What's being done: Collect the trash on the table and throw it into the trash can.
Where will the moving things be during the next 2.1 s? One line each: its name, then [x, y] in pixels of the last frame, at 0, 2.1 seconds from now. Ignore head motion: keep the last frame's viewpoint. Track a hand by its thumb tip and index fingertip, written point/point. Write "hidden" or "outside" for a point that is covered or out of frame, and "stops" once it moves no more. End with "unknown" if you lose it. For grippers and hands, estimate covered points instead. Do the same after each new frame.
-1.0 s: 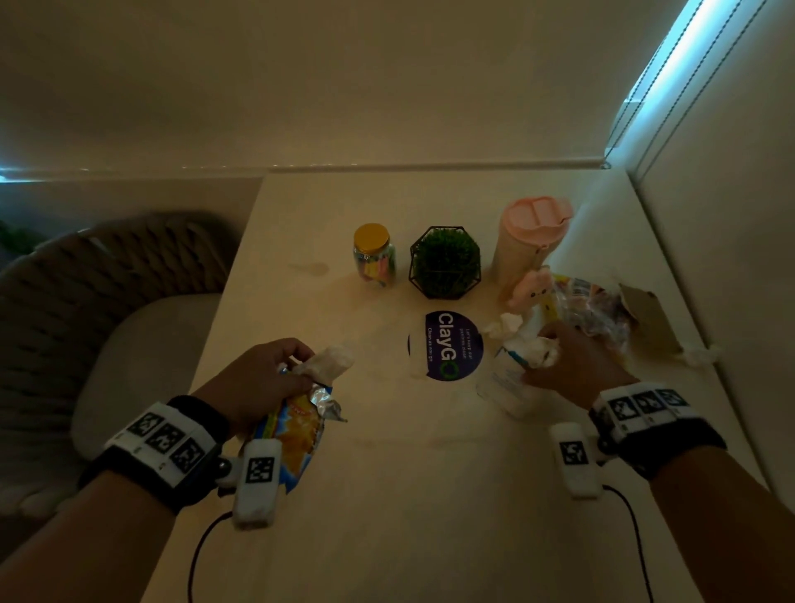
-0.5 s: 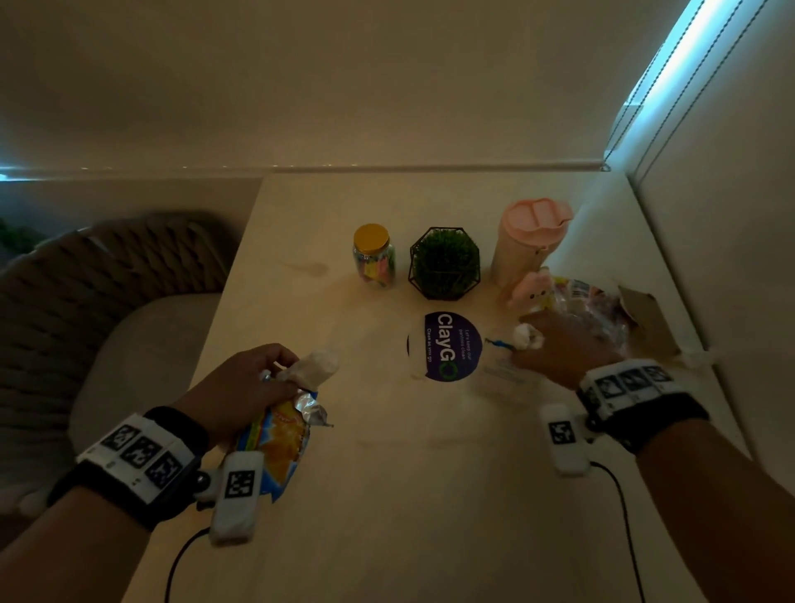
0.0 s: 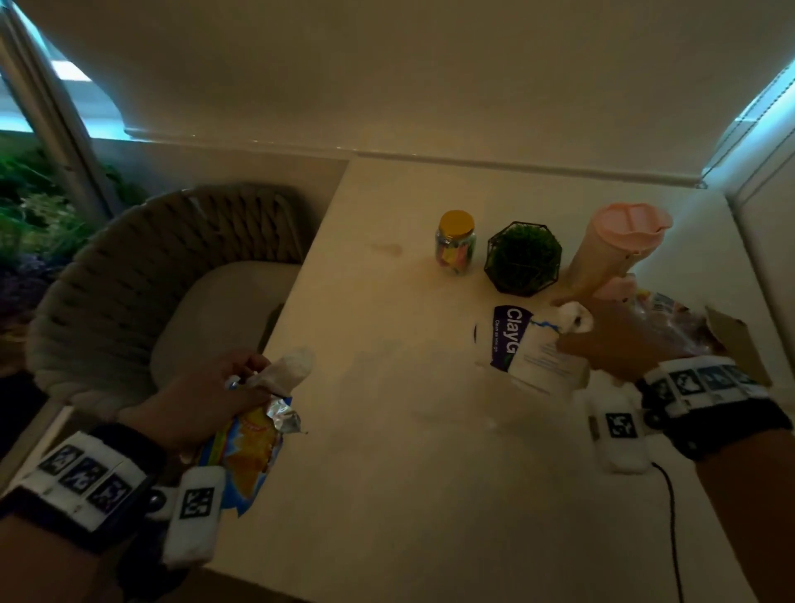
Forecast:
left hand: [277, 388]/[279, 376] [180, 528]/[183, 520]
right hand: [557, 341]/[556, 318] [189, 517]/[192, 516]

